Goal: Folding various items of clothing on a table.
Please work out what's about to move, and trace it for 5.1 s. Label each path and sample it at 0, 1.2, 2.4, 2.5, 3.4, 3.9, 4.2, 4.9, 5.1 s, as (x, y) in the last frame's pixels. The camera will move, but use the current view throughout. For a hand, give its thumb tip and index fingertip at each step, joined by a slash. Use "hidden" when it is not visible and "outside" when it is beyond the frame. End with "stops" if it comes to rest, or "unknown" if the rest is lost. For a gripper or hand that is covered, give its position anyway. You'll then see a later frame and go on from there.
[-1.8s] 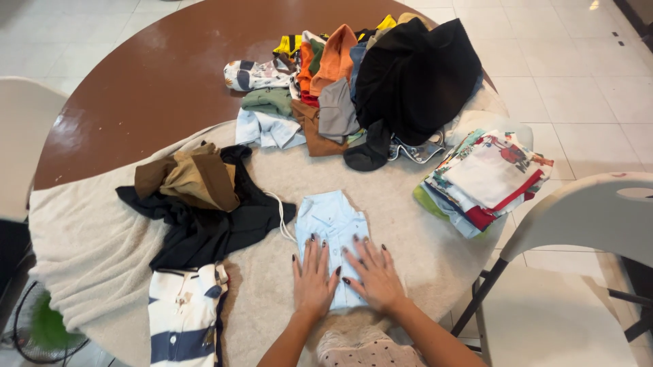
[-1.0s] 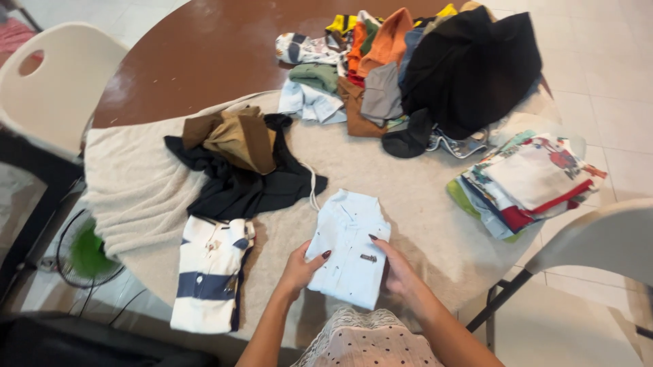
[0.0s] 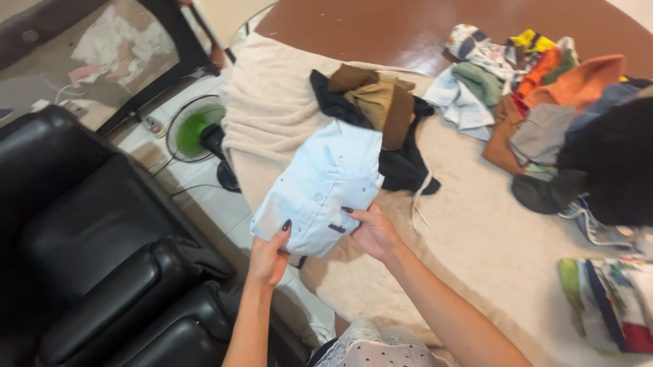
light blue button-up shirt: (320, 190) (297, 203) stops
brown bear-face shirt: (377, 102) (377, 102) (377, 102) (377, 102) (401, 107) (492, 175) (539, 202) (631, 253) outside
left hand: (287, 228)/(284, 209) (285, 223)/(259, 199) (390, 240)/(398, 219) (398, 239)/(406, 215) (403, 164)/(393, 154) (504, 246)/(487, 231) (514, 277)/(522, 242) (596, 291)/(573, 254) (548, 298)/(541, 267)
right hand: (349, 212)/(344, 191) (337, 214)/(343, 202) (426, 278)/(430, 248) (434, 278)/(438, 249) (464, 243)/(470, 214) (484, 239)/(479, 229) (515, 254)/(513, 244) (564, 285)/(555, 267) (612, 283)/(599, 274)

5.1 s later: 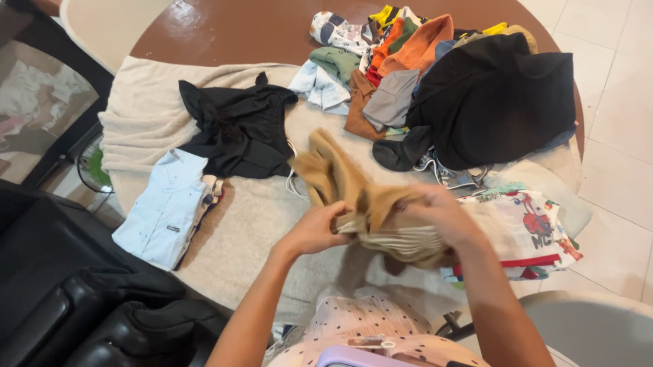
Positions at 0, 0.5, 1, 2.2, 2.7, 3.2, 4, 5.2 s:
brown bear-face shirt: (369, 204) (368, 177) (313, 203) (300, 196) (300, 189) (299, 196) (298, 194) (304, 213)
left hand: (353, 240)/(352, 213) (263, 162)/(271, 150) (246, 256)/(245, 243) (251, 218)/(230, 205) (320, 224)/(315, 203) (273, 225)/(254, 209) (265, 251)/(286, 235) (260, 214)/(246, 195)
right hand: (402, 213)/(394, 208) (449, 139)/(449, 143) (407, 245)/(400, 245) (348, 244)/(348, 217) (349, 245)/(351, 215) (346, 246)/(352, 216) (378, 240)/(365, 230) (374, 223)/(371, 200)

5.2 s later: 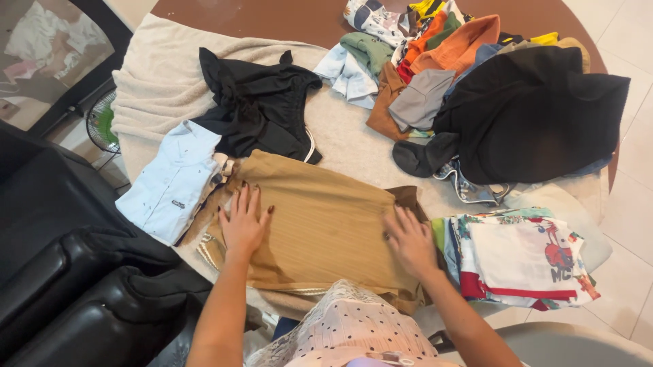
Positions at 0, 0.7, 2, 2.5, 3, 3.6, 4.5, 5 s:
brown bear-face shirt: (321, 226) (333, 242) (318, 238) (309, 232) (313, 231) (308, 232) (309, 238) (319, 243)
left hand: (269, 211)/(256, 189) (268, 172)/(269, 172) (239, 190)/(226, 184) (357, 235)/(361, 215) (276, 193)/(264, 170) (358, 237)/(363, 214) (355, 242)/(353, 216) (263, 221)/(248, 199)
right hand: (388, 238)/(388, 213) (416, 228)/(415, 217) (396, 290)/(382, 262) (362, 251)/(363, 226) (360, 257)/(361, 231) (364, 261)/(365, 233) (366, 265)/(368, 237) (369, 266)/(369, 239)

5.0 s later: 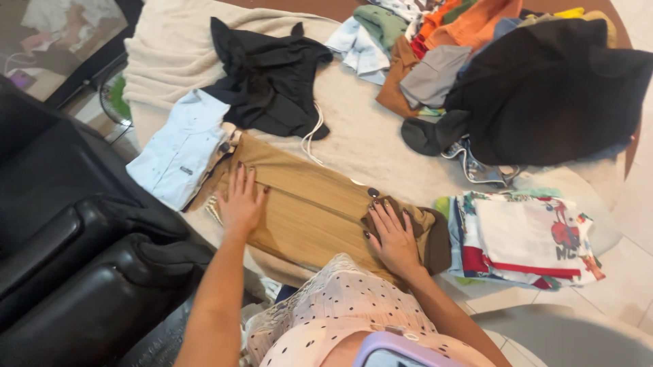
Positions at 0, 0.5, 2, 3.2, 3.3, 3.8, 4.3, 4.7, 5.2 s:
brown bear-face shirt: (321, 212) (315, 207) (313, 201) (318, 194) stops
left hand: (267, 189)/(253, 167) (252, 221)/(245, 198) (269, 244)/(281, 224) (233, 173)/(225, 164) (234, 170)/(224, 158) (251, 163)/(236, 147) (322, 202)/(321, 180) (260, 171)/(251, 151) (332, 203)/(335, 184)
right hand: (370, 236)/(371, 209) (351, 269)/(339, 247) (360, 272)/(353, 255) (395, 226)/(396, 223) (396, 229)/(398, 227) (390, 225)/(392, 208) (352, 230)/(359, 201) (350, 228)/(358, 197) (357, 224)/(381, 193)

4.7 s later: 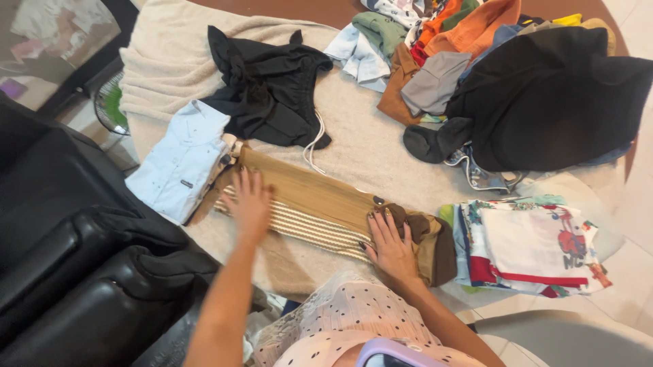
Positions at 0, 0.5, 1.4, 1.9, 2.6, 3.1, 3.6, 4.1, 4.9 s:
brown bear-face shirt: (329, 210) (332, 212) (338, 214) (389, 228) (386, 231) (364, 217) (365, 216) (365, 221) (411, 205)
left hand: (268, 190)/(259, 170) (344, 222)/(347, 201) (260, 186)/(244, 180) (382, 240)/(390, 226) (349, 224)/(337, 217) (319, 206)/(304, 188) (384, 245)/(390, 219) (340, 212)/(328, 190) (385, 216)/(402, 201)
right hand: (365, 247)/(371, 216) (371, 242)/(395, 211) (378, 243)/(396, 213) (397, 230)/(386, 227) (423, 245)/(418, 236) (418, 245)/(418, 229) (382, 248)/(395, 222) (386, 252)/(400, 225) (380, 233)/(379, 210)

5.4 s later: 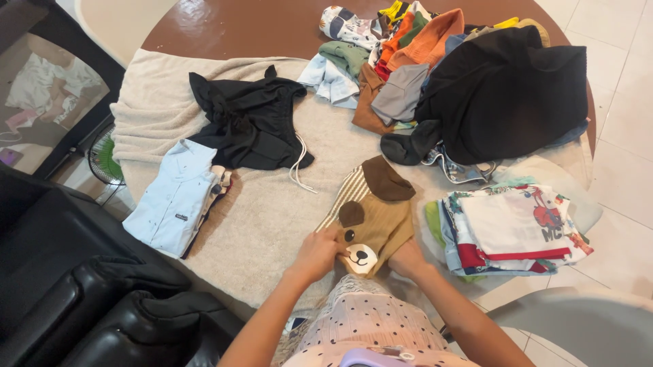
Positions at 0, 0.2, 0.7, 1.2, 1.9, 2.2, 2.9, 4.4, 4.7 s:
brown bear-face shirt: (369, 215) (374, 216) (367, 219) (370, 225) (372, 230) (372, 229) (345, 220) (182, 176) (182, 177)
left hand: (341, 255)/(347, 255) (339, 255)/(350, 255) (355, 233)/(352, 208) (345, 225)/(331, 202) (344, 224)/(342, 219) (339, 233)/(330, 218) (303, 231)/(299, 219) (155, 221)/(129, 216) (155, 219)/(123, 206)
right hand: (381, 246)/(378, 219) (390, 236)/(386, 212) (377, 230)/(384, 202) (398, 231)/(407, 221) (398, 241)/(410, 234) (398, 244)/(415, 238) (350, 241)/(346, 235) (203, 161)/(202, 151) (210, 164)/(211, 157)

